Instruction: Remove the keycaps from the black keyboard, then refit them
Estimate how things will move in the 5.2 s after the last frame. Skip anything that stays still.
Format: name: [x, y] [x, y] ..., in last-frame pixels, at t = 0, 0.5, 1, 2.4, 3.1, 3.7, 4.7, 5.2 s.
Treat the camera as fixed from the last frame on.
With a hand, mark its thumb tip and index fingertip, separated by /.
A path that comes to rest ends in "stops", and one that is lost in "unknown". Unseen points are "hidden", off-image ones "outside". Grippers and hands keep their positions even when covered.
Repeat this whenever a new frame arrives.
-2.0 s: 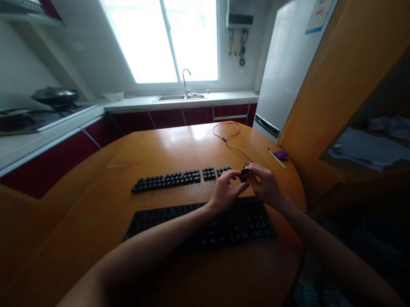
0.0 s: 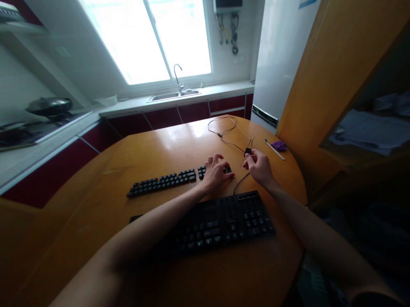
black wire keycap puller: [248, 151] [247, 152] [247, 152] [234, 153] [152, 221] [161, 218] [162, 214] [163, 215]
wide black keycap: hidden hidden hidden hidden hidden hidden [140, 240] [128, 203]
left hand: [233, 175]/[229, 169] [233, 174]/[229, 165] [232, 174]/[229, 164] [129, 269]/[143, 217] [146, 266]/[153, 253] [146, 257]/[154, 252] [139, 244]/[142, 241] [127, 202]/[127, 200]
right hand: [245, 153]/[246, 159] [245, 155]/[245, 160] [244, 155]/[245, 160] [230, 156]/[232, 163] [150, 227]/[155, 234] [157, 222]/[165, 231] [160, 219]/[166, 228] [161, 218]/[167, 227]

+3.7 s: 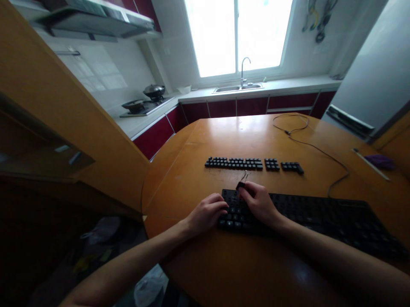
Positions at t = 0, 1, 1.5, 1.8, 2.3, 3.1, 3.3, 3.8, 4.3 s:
wide black keycap: hidden [224, 195] [208, 167] stops
left hand: [226, 210]/[229, 210] [222, 199]/[223, 197] [208, 166]/[206, 165] [207, 170]/[205, 167] [206, 170]/[202, 166] stops

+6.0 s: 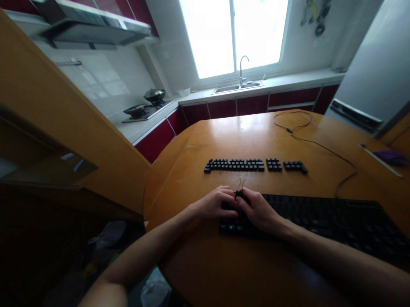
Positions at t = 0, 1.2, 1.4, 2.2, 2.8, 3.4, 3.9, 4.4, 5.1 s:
black wire keycap puller: [239, 194] [245, 185] [245, 185] [245, 186] [245, 186] [245, 186] [236, 197] [241, 198] [253, 181]
small black keycap: hidden [219, 171] [214, 174] stops
right hand: [237, 198]/[238, 203] [242, 189]/[242, 194] [242, 189]/[242, 194] [241, 189]/[241, 195] [242, 189]/[242, 195] [242, 190]/[243, 195] [240, 209]/[240, 212] [242, 206]/[239, 207] [250, 185]/[250, 189]

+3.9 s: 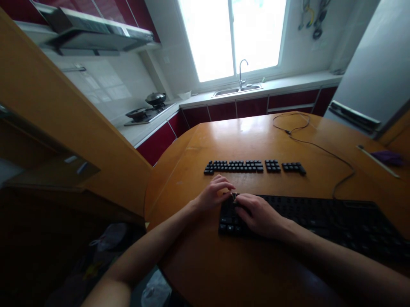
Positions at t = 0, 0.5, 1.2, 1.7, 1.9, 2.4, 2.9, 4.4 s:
black wire keycap puller: [235, 198] [240, 199] [251, 183] [254, 180] [255, 179] [255, 181] [253, 181] [246, 197]
small black keycap: hidden hidden [246, 194] [250, 193] [248, 194] [216, 174] stops
left hand: [232, 193]/[234, 190] [239, 224]/[240, 211] [247, 201]/[245, 192] [247, 199]/[250, 195] [248, 196]/[248, 191] [217, 175]/[217, 172] [218, 175]/[216, 165] [235, 193]/[238, 190]
right hand: [238, 210]/[238, 213] [241, 207]/[237, 208] [248, 186]/[248, 190] [250, 184]/[251, 188] [252, 182]/[252, 188] [251, 184]/[251, 190] [250, 185]/[251, 191] [248, 205]/[253, 210]

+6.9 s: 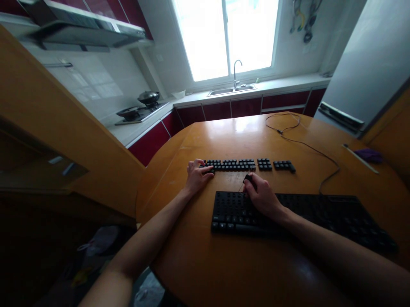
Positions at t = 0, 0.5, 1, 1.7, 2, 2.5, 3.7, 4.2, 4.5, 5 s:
black wire keycap puller: [247, 178] [248, 178] [249, 185] [244, 195] [246, 191] [254, 184] [256, 186] [255, 187] [259, 185] [252, 202]
small black keycap: hidden hidden hidden hidden hidden [248, 195] [216, 174] [214, 172] [214, 173] [217, 171]
left hand: [213, 174]/[212, 167] [214, 173]/[211, 162] [218, 171]/[216, 163] [246, 223]/[245, 210] [248, 216]/[242, 209] [244, 199]/[248, 192] [217, 177]/[216, 168] [217, 173]/[214, 164] [217, 173]/[213, 163] [239, 195]/[242, 189]
right hand: [245, 181]/[246, 186] [245, 182]/[246, 187] [247, 190]/[250, 196] [243, 202]/[242, 203] [245, 197]/[246, 201] [251, 187]/[249, 189] [253, 190]/[253, 196] [251, 191]/[251, 196] [254, 188]/[254, 194] [252, 210]/[256, 215]

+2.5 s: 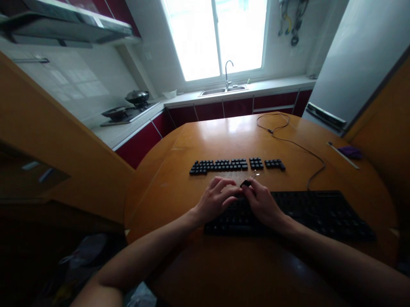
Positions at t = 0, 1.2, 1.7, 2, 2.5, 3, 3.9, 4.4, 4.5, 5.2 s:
black wire keycap puller: [246, 183] [247, 186] [247, 186] [250, 184] [244, 202] [241, 195] [247, 185] [248, 183] [248, 184] [246, 187]
small black keycap: [240, 195] [208, 175] [206, 173] [206, 174] [209, 173] [209, 173] [209, 173] hidden hidden hidden
small black keycap: hidden hidden hidden hidden hidden hidden [242, 196] [227, 182] [217, 174] [214, 174]
left hand: [236, 199]/[240, 192] [210, 178]/[209, 169] [209, 174]/[206, 165] [209, 174]/[206, 164] [232, 195]/[234, 189] [244, 219]/[242, 212] [237, 201]/[242, 194] [227, 186]/[228, 182] [218, 176]/[218, 173] [215, 176]/[215, 167]
right hand: [243, 187]/[241, 189] [245, 190]/[245, 195] [243, 190]/[243, 196] [246, 188]/[246, 194] [244, 209]/[248, 214] [239, 203]/[240, 207] [244, 189]/[244, 194] [245, 188]/[246, 196] [245, 188]/[246, 196] [243, 191]/[245, 199]

